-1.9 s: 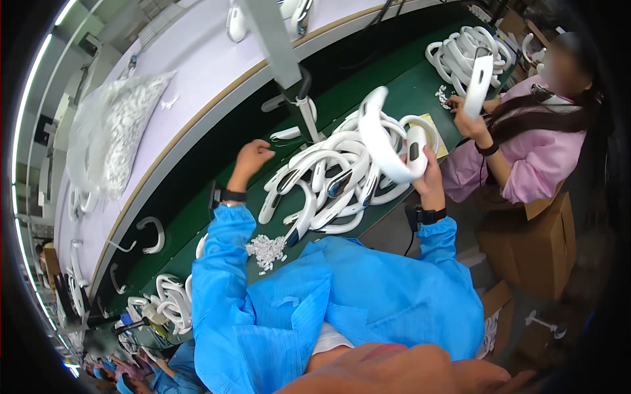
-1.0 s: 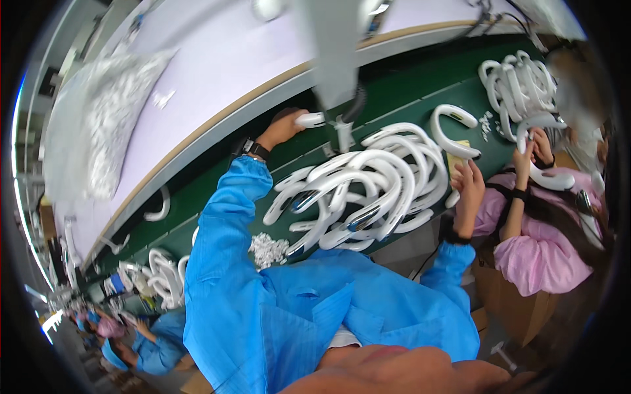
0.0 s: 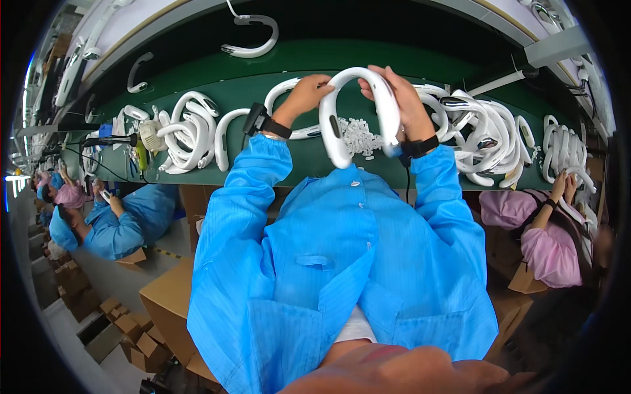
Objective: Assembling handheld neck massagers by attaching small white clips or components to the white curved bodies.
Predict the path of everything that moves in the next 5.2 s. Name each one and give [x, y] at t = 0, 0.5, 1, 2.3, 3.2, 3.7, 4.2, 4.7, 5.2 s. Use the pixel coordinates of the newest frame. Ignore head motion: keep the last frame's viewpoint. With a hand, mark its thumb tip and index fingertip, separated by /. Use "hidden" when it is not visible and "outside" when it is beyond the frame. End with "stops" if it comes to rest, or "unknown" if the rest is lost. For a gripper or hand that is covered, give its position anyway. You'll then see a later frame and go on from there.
white curved neck massager: [357, 75] [333, 90] [295, 71] [323, 80] [329, 74] [326, 73] [343, 73] [349, 78] [335, 84]
left hand: [335, 91]/[335, 90] [341, 120]/[345, 113] [319, 101]/[329, 101] [330, 128]/[328, 106] [331, 127]/[330, 107] [327, 129]/[327, 101] [334, 122]/[334, 101] [337, 118]/[342, 103] [330, 107]/[336, 99]
right hand: [391, 69]/[370, 73] [381, 124]/[382, 118] [368, 136]/[371, 134] [345, 117]/[339, 116] [323, 118]/[319, 113] [330, 131]/[330, 112] [340, 117]/[339, 100] [355, 123]/[354, 111] [350, 111]/[359, 88]

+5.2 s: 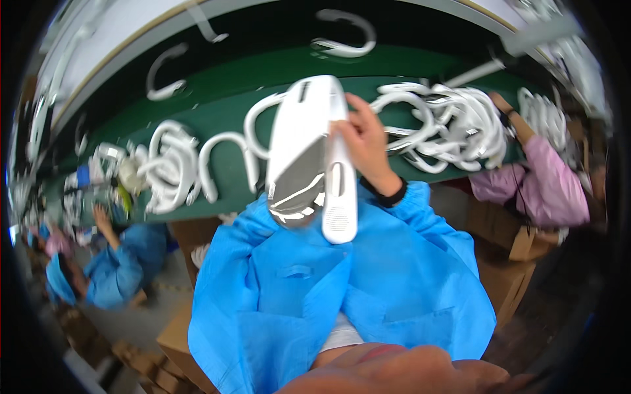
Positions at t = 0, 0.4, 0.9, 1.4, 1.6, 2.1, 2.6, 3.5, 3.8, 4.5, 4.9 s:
white curved neck massager: [317, 98] [357, 84] [508, 104] [504, 100] [500, 105] [499, 96] stops
white curved neck massager: [370, 37] [370, 37] [370, 37] [370, 37] [370, 37] [384, 46] [328, 54] [293, 66] [299, 58] [330, 81] [308, 74]
small white clip: hidden hidden hidden hidden hidden hidden hidden [351, 140] [334, 124] hidden hidden
left hand: [317, 124]/[320, 114] [385, 102]/[386, 101] [479, 89]/[475, 87] [331, 62]/[327, 62] [346, 56]/[342, 47] [381, 56]/[380, 45] [339, 56]/[337, 47] [274, 91]/[272, 87] [257, 97]/[274, 99] [324, 112]/[311, 99] [274, 96]/[281, 90]
right hand: [340, 126]/[345, 101] [385, 153]/[377, 138] [502, 150]/[493, 141] [498, 119]/[496, 127] [497, 125]/[496, 131] [515, 144]/[514, 138] [378, 131]/[378, 120] [355, 145]/[357, 142] [338, 131]/[333, 126] [329, 118]/[326, 111] [331, 140]/[322, 134]

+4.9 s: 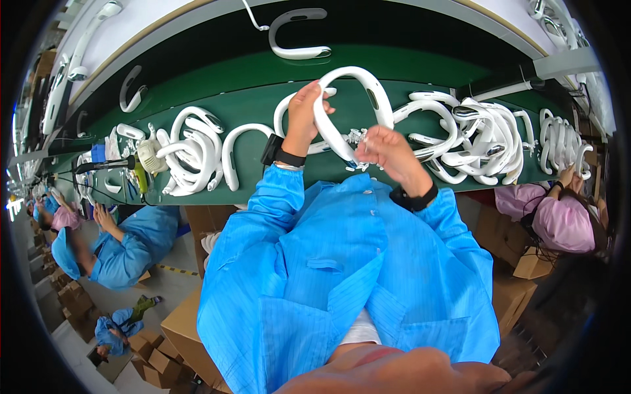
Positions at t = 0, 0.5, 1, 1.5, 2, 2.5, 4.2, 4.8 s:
white curved neck massager: [350, 73] [362, 80] [370, 92] [374, 104] [385, 102] [369, 73] [528, 124] [528, 124]
white curved neck massager: [273, 34] [273, 34] [273, 34] [273, 34] [273, 34] [273, 34] [374, 34] [339, 55]
left hand: [317, 90]/[323, 85] [333, 113]/[351, 117] [348, 124]/[360, 117] [360, 130]/[364, 117] [364, 126]/[367, 119] [388, 115]/[392, 112] [363, 52]/[362, 47] [338, 78]/[347, 80]
right hand: [370, 142]/[362, 136] [365, 127]/[362, 121] [366, 129]/[362, 127] [378, 134]/[375, 127] [376, 130]/[377, 124] [403, 122]/[395, 112] [524, 177]/[522, 175] [382, 139]/[382, 137]

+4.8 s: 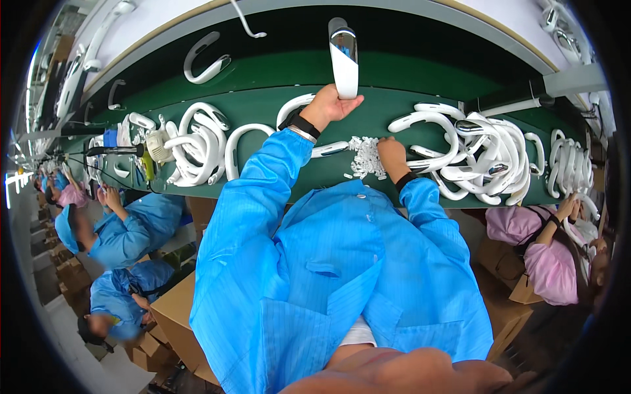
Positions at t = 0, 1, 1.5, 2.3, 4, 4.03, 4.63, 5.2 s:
white curved neck massager: [343, 61] [350, 77] [360, 85] [366, 102] [354, 79] [352, 75] [334, 94] [527, 141]
small white clip: hidden [374, 124] [361, 128] hidden hidden hidden hidden hidden
left hand: [344, 84]/[354, 87] [354, 131]/[351, 112] [358, 139]/[355, 115] [353, 130]/[353, 114] [351, 121]/[354, 123] [354, 119]/[357, 122] [337, 128]/[340, 125] [497, 135]/[496, 125]
right hand: [385, 148]/[385, 146] [377, 130]/[374, 127] [370, 126]/[367, 122] [367, 132]/[365, 126] [357, 123]/[354, 120] [358, 119]/[355, 119] [353, 146]/[346, 136] [507, 184]/[500, 181]

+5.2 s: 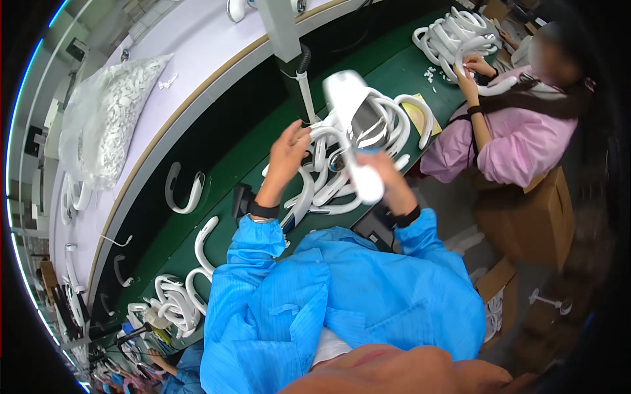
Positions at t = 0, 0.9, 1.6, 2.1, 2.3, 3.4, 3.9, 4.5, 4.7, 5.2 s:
white curved neck massager: [347, 100] [408, 72] stops
white curved neck massager: [172, 195] [184, 196] [185, 206] [183, 236] [186, 236] [206, 243] [209, 229] [211, 227] [211, 227] [207, 235]
small white clip: hidden hidden hidden hidden hidden [245, 236] [240, 255] hidden hidden hidden
left hand: [302, 142]/[301, 132] [198, 199]/[199, 202] [196, 227]/[204, 223] [202, 263]/[200, 255] [207, 263]/[207, 254] [232, 257]/[228, 244] [233, 253]/[230, 242] [228, 255]/[220, 243] [223, 256]/[216, 241] [216, 260]/[210, 245]
right hand: [362, 156]/[358, 159] [430, 95]/[441, 89] [261, 227]/[257, 222] [267, 234]/[266, 230] [263, 235]/[264, 230] [250, 235]/[247, 234] [241, 252]/[239, 253] [229, 246]/[231, 242] [232, 246]/[229, 243] [225, 254]/[226, 257]

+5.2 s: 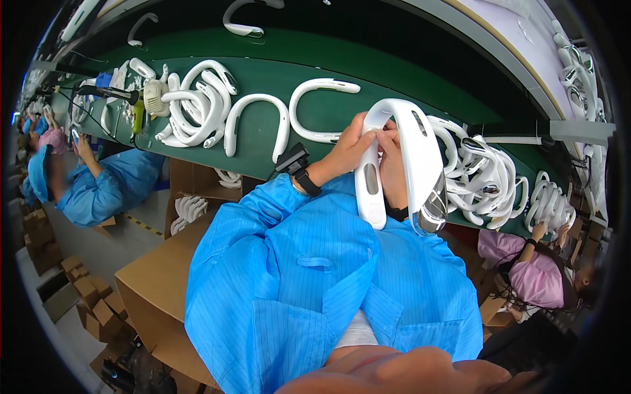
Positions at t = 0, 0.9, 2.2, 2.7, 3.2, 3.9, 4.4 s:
white curved neck massager: [396, 110] [398, 114] [528, 183] [529, 194] [522, 183] stops
white curved neck massager: [227, 18] [227, 18] [227, 18] [227, 18] [227, 18] [333, 13] outside
left hand: [373, 136]/[379, 117] [379, 136]/[381, 115] [524, 185]/[524, 171] [401, 80]/[394, 73] [312, 53]/[301, 48] [303, 38]/[300, 37] [332, 79]/[327, 71]
right hand: [382, 141]/[379, 143] [389, 140]/[391, 131] [506, 218]/[507, 202] [511, 201]/[506, 202] [515, 215]/[515, 219] [381, 145]/[380, 134] [371, 136]/[371, 133]

